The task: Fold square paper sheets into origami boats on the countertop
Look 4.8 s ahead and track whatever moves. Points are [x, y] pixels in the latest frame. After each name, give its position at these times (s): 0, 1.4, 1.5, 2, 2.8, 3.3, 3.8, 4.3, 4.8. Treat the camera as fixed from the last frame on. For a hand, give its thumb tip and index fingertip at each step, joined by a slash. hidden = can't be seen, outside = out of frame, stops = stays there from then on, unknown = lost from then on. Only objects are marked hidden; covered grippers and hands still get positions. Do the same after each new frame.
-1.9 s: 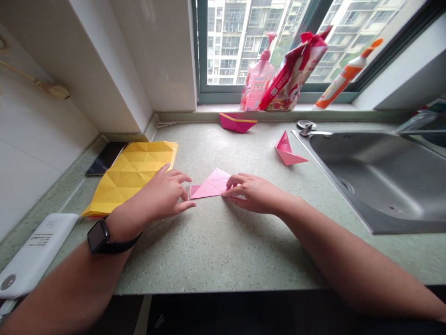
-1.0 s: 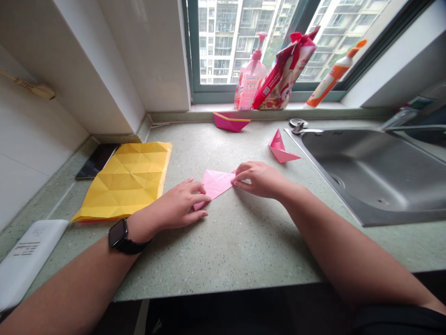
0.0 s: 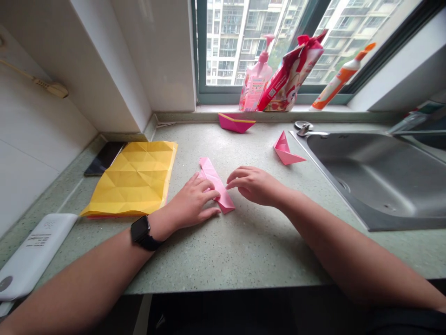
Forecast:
left hand: [218, 211]/[219, 201] [222, 199]/[217, 198] [221, 198]/[218, 198] [220, 198]/[217, 198] [218, 196]/[217, 197] [219, 198]/[217, 198] [223, 208]/[224, 209] stops
right hand: [237, 186]/[224, 193] [235, 204]/[228, 207] [234, 205]/[229, 209] [235, 207]/[230, 211] [235, 209]/[227, 212] [235, 209]/[227, 213] [235, 212]/[226, 212] [239, 213]/[234, 216] [238, 209]/[229, 211]

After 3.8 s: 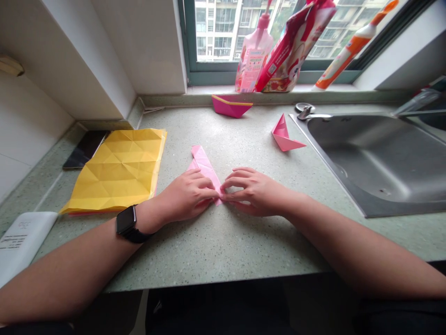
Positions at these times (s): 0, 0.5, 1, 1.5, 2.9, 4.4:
left hand: [216, 200]/[217, 201] [214, 202]/[215, 203] [216, 202]/[218, 203] [217, 203]/[219, 205] [217, 204]/[219, 203] [219, 209]/[224, 202]
right hand: [229, 203]/[219, 204] [233, 204]/[228, 207] [232, 200]/[222, 202] [232, 200]/[222, 203] [234, 203]/[227, 207] [230, 201]/[227, 205]

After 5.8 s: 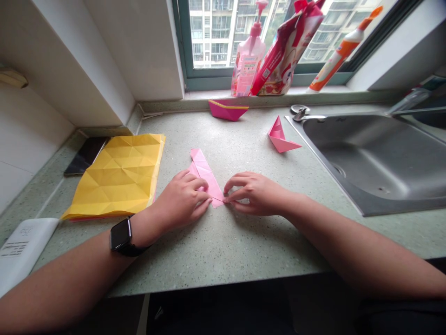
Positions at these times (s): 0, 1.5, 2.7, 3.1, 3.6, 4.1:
light pink folded paper sheet: [205, 175] [222, 175] stops
left hand: [210, 201]/[207, 203] [213, 197]/[213, 196] [211, 197]/[212, 195] [212, 200]/[211, 202] [212, 198]/[214, 196] [211, 196]/[214, 188]
right hand: [230, 203]/[224, 207] [231, 187]/[225, 181] [220, 193]/[220, 196] [219, 194]/[218, 198] [219, 193]/[218, 195] [217, 193]/[216, 192]

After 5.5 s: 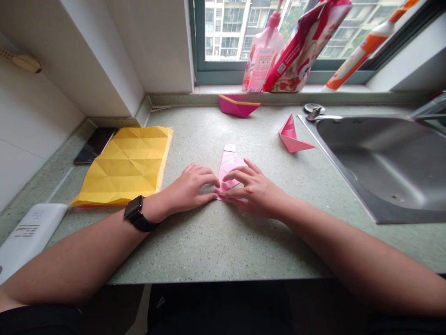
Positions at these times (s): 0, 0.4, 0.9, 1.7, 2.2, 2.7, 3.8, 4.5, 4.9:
light pink folded paper sheet: [230, 169] [229, 171] [230, 171] [230, 168] [232, 166] [225, 201] [212, 205] [207, 177] [208, 176]
left hand: [218, 196]/[219, 192] [218, 197]/[221, 195] [219, 198]/[222, 198] [218, 192]/[221, 192] [220, 188]/[223, 179] [200, 152]/[199, 148] [214, 196]/[222, 197] [217, 194]/[223, 189] [220, 197]/[226, 193]
right hand: [227, 198]/[220, 200] [235, 189]/[231, 192] [232, 193]/[227, 195] [235, 187]/[227, 184] [237, 177]/[229, 177] [274, 150]/[255, 146] [242, 181]/[232, 182] [236, 188]/[235, 190] [235, 187]/[235, 190]

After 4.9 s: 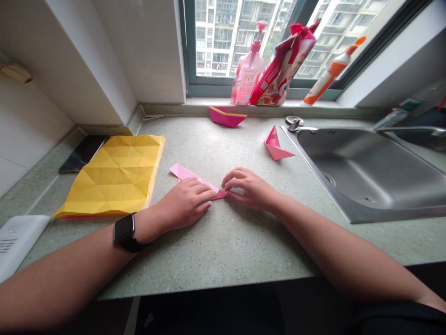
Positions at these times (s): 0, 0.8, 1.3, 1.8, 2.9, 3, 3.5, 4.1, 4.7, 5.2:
light pink folded paper sheet: [199, 182] [199, 183] [199, 183] [199, 183] [198, 182] [199, 182] [199, 183] [197, 183] [197, 183] [210, 180]
left hand: [210, 203]/[217, 200] [212, 209]/[220, 200] [213, 208]/[220, 201] [213, 208]/[218, 201] [210, 203]/[217, 201] [211, 205]/[218, 201] [213, 210]/[216, 202] [216, 213]/[218, 202] [213, 208]/[210, 205] [205, 194]/[203, 187]
right hand: [225, 193]/[225, 196] [223, 193]/[225, 194] [232, 191]/[224, 196] [233, 195]/[224, 202] [225, 198]/[219, 201] [225, 200]/[219, 203] [232, 200]/[230, 204] [228, 200]/[225, 205] [229, 201]/[226, 205] [237, 176]/[233, 174]

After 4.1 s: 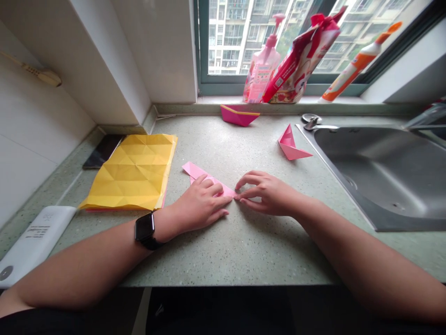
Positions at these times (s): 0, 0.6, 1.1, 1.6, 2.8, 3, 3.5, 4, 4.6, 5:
light pink folded paper sheet: [208, 181] [208, 181] [221, 179] [226, 181] [232, 180] stops
left hand: [227, 213]/[229, 201] [224, 207]/[220, 204] [216, 193]/[214, 186] [221, 206]/[224, 188] [218, 197]/[218, 197] [219, 198]/[218, 196] [218, 197]/[220, 192] [220, 198]/[226, 203] [218, 199]/[224, 205] [209, 199]/[216, 206]
right hand: [240, 200]/[236, 204] [240, 200]/[237, 205] [248, 175]/[244, 174] [233, 186]/[230, 182] [234, 200]/[229, 198] [236, 201]/[227, 196] [234, 206]/[226, 203] stops

